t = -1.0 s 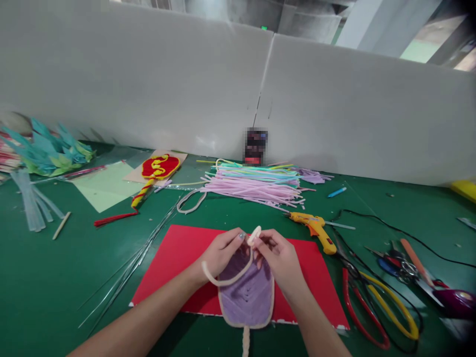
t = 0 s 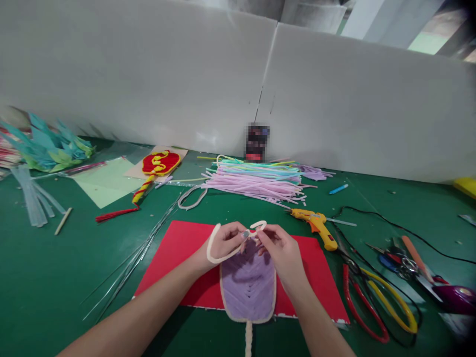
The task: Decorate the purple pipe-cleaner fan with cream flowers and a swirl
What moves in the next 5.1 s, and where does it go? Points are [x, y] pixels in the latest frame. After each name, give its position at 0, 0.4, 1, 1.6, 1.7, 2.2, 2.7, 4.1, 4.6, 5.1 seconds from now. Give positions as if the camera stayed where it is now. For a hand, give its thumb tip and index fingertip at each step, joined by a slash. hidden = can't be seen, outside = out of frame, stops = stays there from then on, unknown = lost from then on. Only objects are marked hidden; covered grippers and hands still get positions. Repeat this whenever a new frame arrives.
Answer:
left hand: [252, 234]/[246, 241] [253, 239]/[245, 248] [250, 237]/[247, 247] [250, 235]/[248, 246] [251, 236]/[249, 246] [254, 241]/[247, 251] [252, 242]/[246, 253] [250, 245]/[245, 252] [247, 240]/[242, 245] [249, 239]/[243, 245]
right hand: [260, 231]/[258, 231] [261, 236]/[259, 238] [260, 235]/[258, 235] [260, 235]/[259, 234] [260, 234]/[259, 235] [258, 238]/[253, 240] [256, 239]/[252, 239] [254, 243]/[251, 245] [253, 243]/[243, 236] [253, 239]/[248, 234]

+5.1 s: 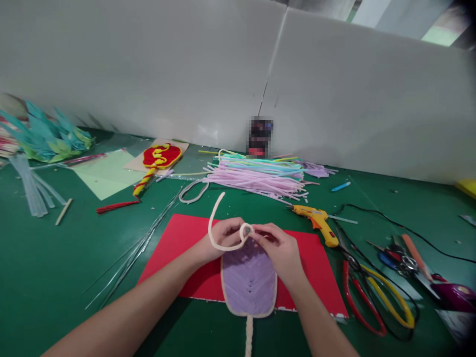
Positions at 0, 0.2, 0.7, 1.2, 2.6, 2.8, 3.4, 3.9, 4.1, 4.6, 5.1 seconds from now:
cream pipe cleaner: [234, 248] [235, 246] [250, 243] [238, 216] [242, 209] [244, 211] [245, 211] [247, 209] [252, 208] [249, 207] [248, 209]
left hand: [251, 233]/[245, 239] [251, 231]/[248, 235] [250, 228]/[246, 229] [249, 233]/[244, 234] [244, 227]/[244, 233] [245, 226]/[243, 232] [242, 229]/[242, 232] [246, 226]/[243, 225] [254, 235]/[250, 235] [248, 235]/[251, 239] [250, 236]/[252, 240]
right hand: [255, 233]/[250, 229] [256, 232]/[253, 228] [256, 230]/[257, 230] [251, 238]/[250, 238] [250, 236]/[248, 238] [251, 235]/[248, 237] [253, 233]/[249, 237] [255, 232]/[251, 234] [259, 229]/[255, 231] [259, 230]/[255, 234] [258, 231]/[255, 235]

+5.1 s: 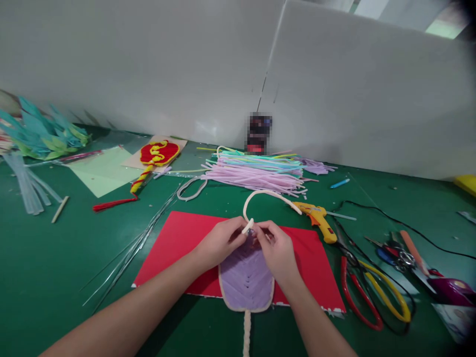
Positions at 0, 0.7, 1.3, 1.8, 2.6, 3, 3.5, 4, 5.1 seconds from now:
left hand: [248, 232]/[250, 237] [247, 226]/[245, 231] [249, 228]/[245, 230] [247, 226]/[244, 228] [243, 226]/[240, 229] [244, 227]/[240, 230] [244, 227]/[239, 230] [245, 219]/[245, 228] [248, 228]/[243, 238]
right hand: [257, 227]/[253, 232] [255, 226]/[248, 231] [249, 232]/[248, 234] [246, 233]/[247, 238] [244, 235]/[247, 237] [244, 235]/[246, 237] [245, 236]/[245, 237] [249, 233]/[249, 235] [249, 232]/[249, 238]

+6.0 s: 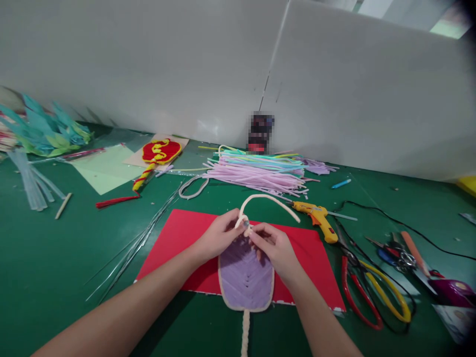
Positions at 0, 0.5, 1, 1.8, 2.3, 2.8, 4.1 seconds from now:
cream pipe cleaner: [245, 202] [245, 206] [251, 211] [256, 209] [254, 210] [253, 210] [260, 209]
left hand: [248, 223]/[245, 228] [249, 224]/[246, 224] [248, 226]/[246, 218] [246, 227]/[251, 224] [248, 230]/[251, 230] [241, 218]/[244, 225] [250, 227]/[250, 230]

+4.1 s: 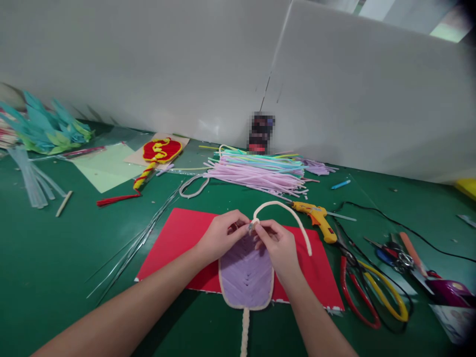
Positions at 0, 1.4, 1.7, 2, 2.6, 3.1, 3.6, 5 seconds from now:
left hand: [249, 226]/[250, 229] [255, 235]/[259, 227] [254, 233]/[254, 230] [250, 229]/[254, 226] [250, 228]/[253, 224] [250, 230]/[252, 227] stops
right hand: [256, 225]/[254, 228] [255, 232]/[255, 239] [254, 231]/[253, 239] [253, 230]/[252, 237] [254, 231]/[250, 230] [253, 231]/[249, 230] [253, 231]/[248, 231] [257, 233]/[252, 235]

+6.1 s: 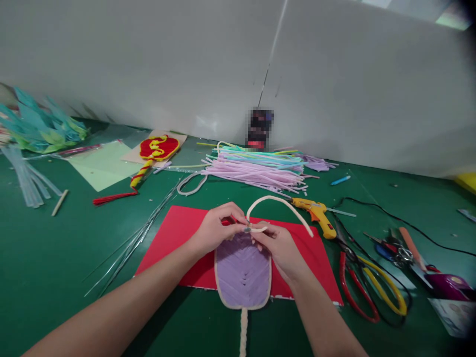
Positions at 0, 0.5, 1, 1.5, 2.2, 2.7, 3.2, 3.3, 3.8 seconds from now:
left hand: [248, 227]/[245, 226] [248, 224]/[245, 221] [242, 214]/[245, 223] [246, 221]/[247, 233] [250, 227]/[246, 239] [248, 224]/[247, 234] [248, 225]/[248, 235] [247, 225]/[249, 231] [248, 225]/[251, 224]
right hand: [250, 233]/[249, 234] [251, 231]/[246, 231] [254, 222]/[251, 230] stops

